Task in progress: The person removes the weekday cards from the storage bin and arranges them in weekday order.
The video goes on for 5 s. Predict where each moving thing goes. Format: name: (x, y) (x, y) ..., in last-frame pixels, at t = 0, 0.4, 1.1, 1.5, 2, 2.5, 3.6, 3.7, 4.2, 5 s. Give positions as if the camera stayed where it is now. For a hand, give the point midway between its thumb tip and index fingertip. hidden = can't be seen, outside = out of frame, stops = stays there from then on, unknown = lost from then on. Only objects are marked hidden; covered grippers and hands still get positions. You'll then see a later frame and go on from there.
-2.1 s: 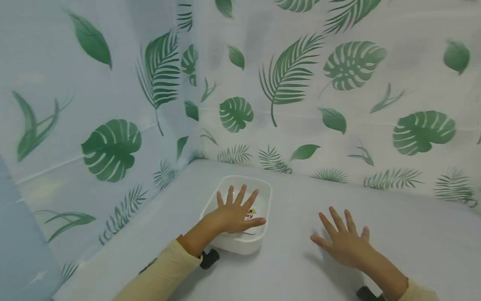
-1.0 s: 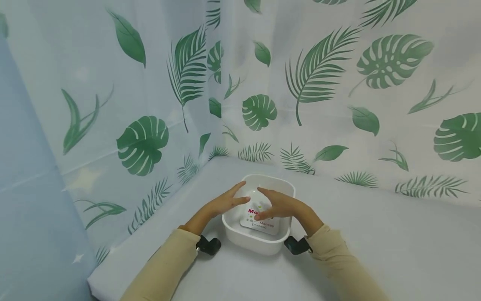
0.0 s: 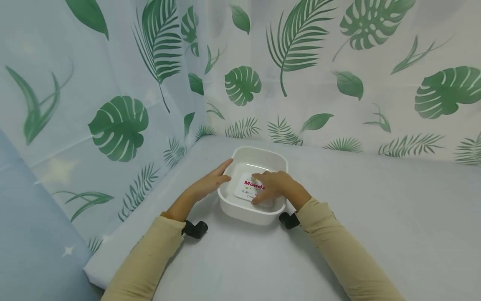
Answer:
Monday card: (254, 187) (255, 184) (257, 169) (287, 152) (308, 175) (308, 189) stops
right hand: (260, 188) (260, 185) (264, 171) (294, 156) (314, 179) (312, 192) (294, 163) (278, 169) (267, 194) (264, 190)

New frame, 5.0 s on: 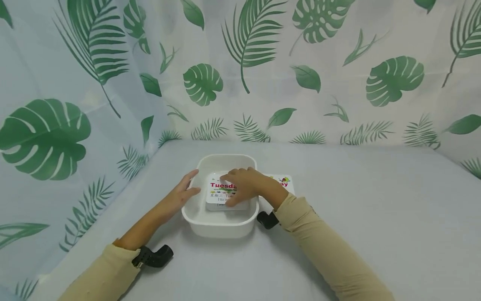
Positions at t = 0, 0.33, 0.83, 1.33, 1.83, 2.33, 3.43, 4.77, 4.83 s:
Tuesday card: (226, 191) (228, 182) (279, 151) (304, 175) (316, 179) (319, 184) stops
right hand: (231, 191) (233, 183) (286, 154) (310, 177) (320, 184) (322, 187) (322, 190) (228, 191) (229, 192)

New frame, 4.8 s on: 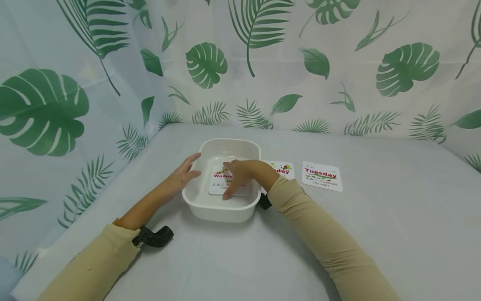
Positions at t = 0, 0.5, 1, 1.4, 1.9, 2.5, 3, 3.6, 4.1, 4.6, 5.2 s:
Wednesday card: (228, 181) (228, 181) (226, 178) (223, 171) (244, 148) (312, 128) (358, 142) (368, 176) (370, 178) (366, 185) (365, 185)
right hand: (231, 179) (230, 183) (227, 181) (224, 172) (245, 152) (312, 130) (356, 144) (367, 179) (368, 182) (367, 183) (366, 185)

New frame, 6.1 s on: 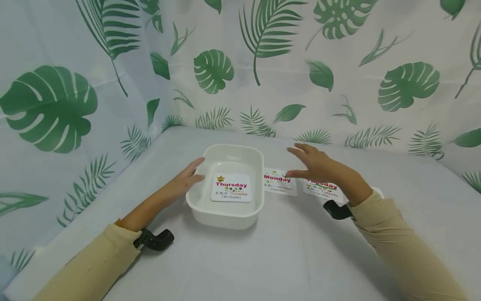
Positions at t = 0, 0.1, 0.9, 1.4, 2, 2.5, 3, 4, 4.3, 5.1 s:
Thursday card: (232, 187) (232, 187) (234, 190) (231, 181) (260, 152) (296, 175) (289, 203) (286, 215) stops
right hand: (294, 162) (265, 160) (239, 189) (236, 183) (270, 155) (303, 175) (294, 203) (288, 219) stops

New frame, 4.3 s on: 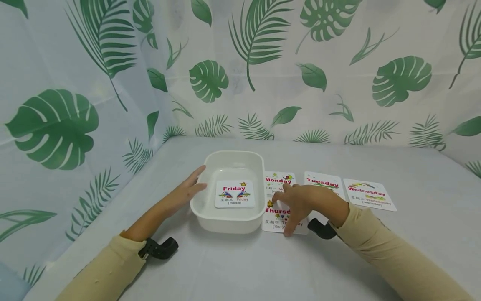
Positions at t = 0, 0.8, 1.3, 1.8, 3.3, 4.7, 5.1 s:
Friday card: (234, 193) (234, 193) (234, 193) (234, 193) (232, 193) (269, 178) (314, 198)
right hand: (287, 219) (286, 218) (287, 203) (254, 169) (238, 193) (277, 177) (321, 199)

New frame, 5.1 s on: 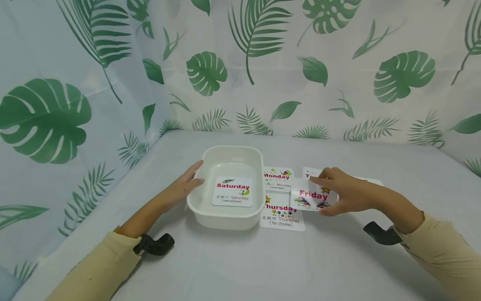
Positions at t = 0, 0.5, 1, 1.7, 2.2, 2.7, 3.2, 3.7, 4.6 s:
Friday card: (313, 196) (329, 208) (330, 213) stops
right hand: (320, 196) (336, 209) (337, 216) (338, 218) (339, 219) (340, 221) (292, 180) (240, 190) (236, 192)

